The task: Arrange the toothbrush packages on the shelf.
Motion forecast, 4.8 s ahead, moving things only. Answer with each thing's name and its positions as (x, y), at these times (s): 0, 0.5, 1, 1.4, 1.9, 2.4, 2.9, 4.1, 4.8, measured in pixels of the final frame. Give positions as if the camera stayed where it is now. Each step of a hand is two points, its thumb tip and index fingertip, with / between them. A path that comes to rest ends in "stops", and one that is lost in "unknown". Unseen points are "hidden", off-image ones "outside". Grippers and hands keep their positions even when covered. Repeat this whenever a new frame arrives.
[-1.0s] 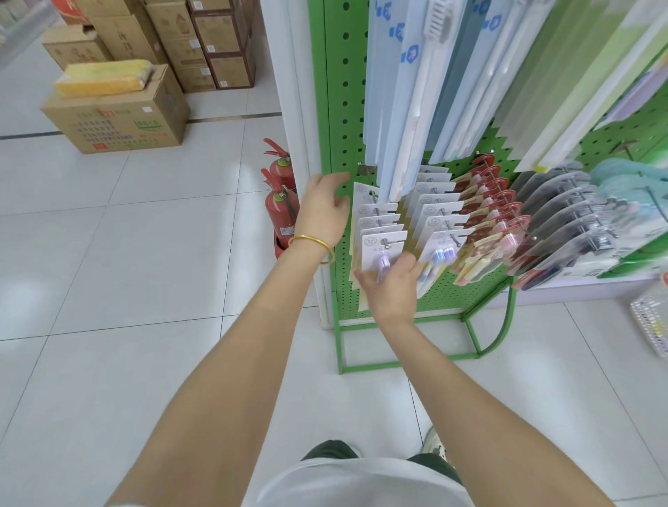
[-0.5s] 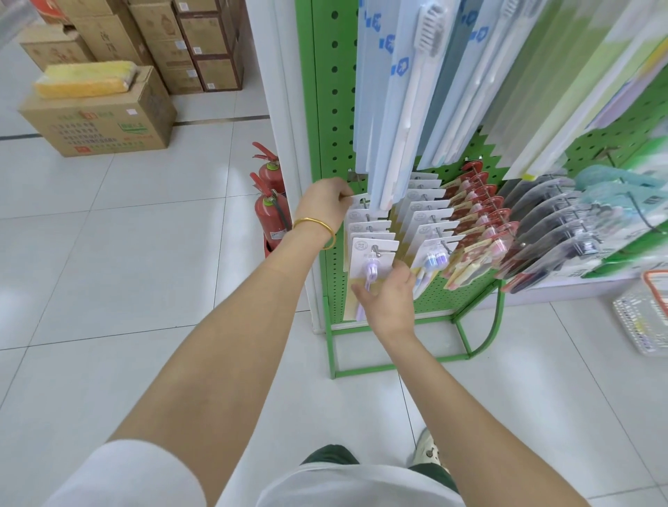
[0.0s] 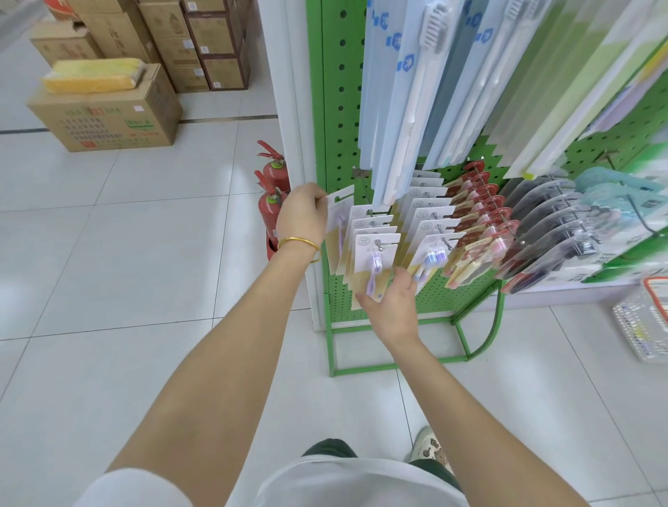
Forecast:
purple toothbrush in white and yellow package: (337, 227) (314, 316) (320, 340) (330, 318) (327, 304) (319, 303) (324, 334) (382, 301) (372, 271)
left hand: (315, 199)/(323, 202) (263, 267)/(269, 270) (282, 266)/(251, 246) (354, 346)/(312, 297) (371, 408)/(315, 310) (343, 386)/(346, 357) (301, 290)/(310, 291) (358, 267)/(358, 251) (358, 276)/(351, 253)
right hand: (358, 291)/(394, 268) (341, 310)/(346, 297) (325, 306)/(315, 324) (339, 284)/(331, 292) (336, 272)/(322, 281) (330, 306)/(326, 294) (338, 335)/(335, 325) (356, 302)/(394, 287) (356, 283)/(377, 274)

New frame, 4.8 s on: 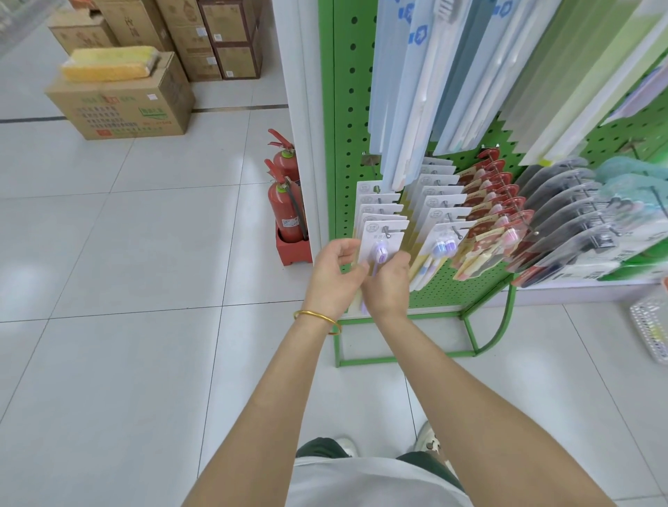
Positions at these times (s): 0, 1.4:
purple toothbrush in white and yellow package: (379, 258) (378, 245)
left hand: (365, 262)/(358, 239) (369, 264)/(365, 219)
right hand: (363, 271)/(384, 262) (374, 264)/(389, 249)

